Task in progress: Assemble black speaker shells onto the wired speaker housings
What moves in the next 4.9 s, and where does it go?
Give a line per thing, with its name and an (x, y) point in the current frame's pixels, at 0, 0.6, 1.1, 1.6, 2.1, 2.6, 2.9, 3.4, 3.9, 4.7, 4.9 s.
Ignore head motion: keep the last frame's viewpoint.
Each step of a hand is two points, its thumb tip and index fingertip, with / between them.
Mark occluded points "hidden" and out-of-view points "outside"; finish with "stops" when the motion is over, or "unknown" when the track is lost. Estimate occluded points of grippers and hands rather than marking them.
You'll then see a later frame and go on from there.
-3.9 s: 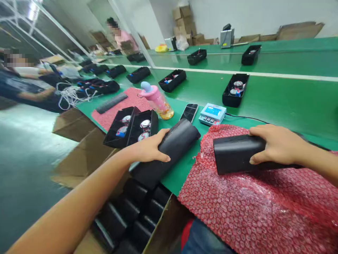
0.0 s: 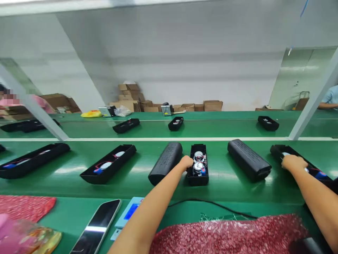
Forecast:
open wired speaker housing: (198, 164) outside outside outside outside outside outside outside outside outside outside
open wired speaker housing: (301, 166) outside hidden outside hidden hidden hidden hidden hidden hidden hidden
left hand: (198, 164)/(194, 166) outside outside outside outside outside outside outside unknown

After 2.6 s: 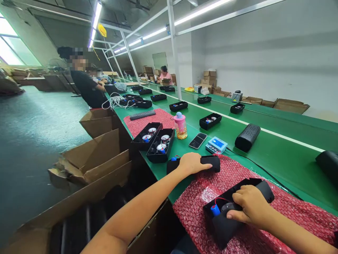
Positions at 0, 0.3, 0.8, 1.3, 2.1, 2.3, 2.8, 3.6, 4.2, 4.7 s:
left hand: (212, 165)/(199, 165) (213, 165)/(198, 165) (212, 166)/(198, 164) (188, 166)/(197, 160) (188, 163)/(196, 159) stops
right hand: (226, 217)/(237, 209) (224, 216)/(237, 210) (225, 211)/(237, 207) (241, 210)/(235, 205) stops

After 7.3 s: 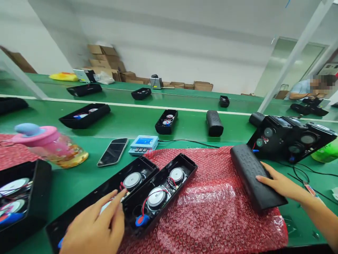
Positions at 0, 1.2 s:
closed black speaker: (256, 176) (244, 177)
left hand: (132, 206)/(138, 190) (249, 221)/(240, 180)
right hand: (256, 175)/(256, 162) (245, 179)/(252, 172)

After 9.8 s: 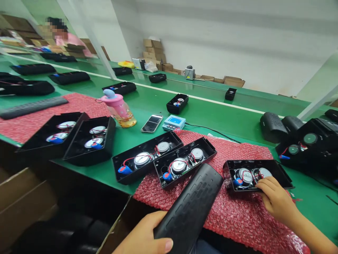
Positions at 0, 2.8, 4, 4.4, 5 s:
open wired speaker housing: (256, 175) (245, 177) stops
black speaker shell: (190, 208) (198, 194) stops
black speaker shell: hidden (71, 186) (140, 158) (157, 153) (154, 153)
left hand: (173, 242)/(182, 220) (72, 229)/(112, 169) (115, 169)/(137, 137) (161, 161)/(147, 146) (158, 160)/(146, 144)

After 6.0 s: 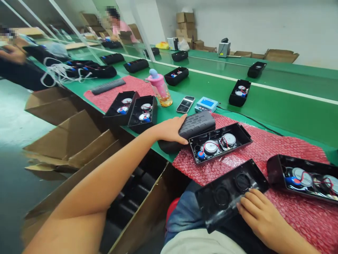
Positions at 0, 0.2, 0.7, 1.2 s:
right hand: (249, 214)/(236, 209) (260, 212)/(246, 205) (262, 208)/(252, 203) (268, 190)/(258, 188)

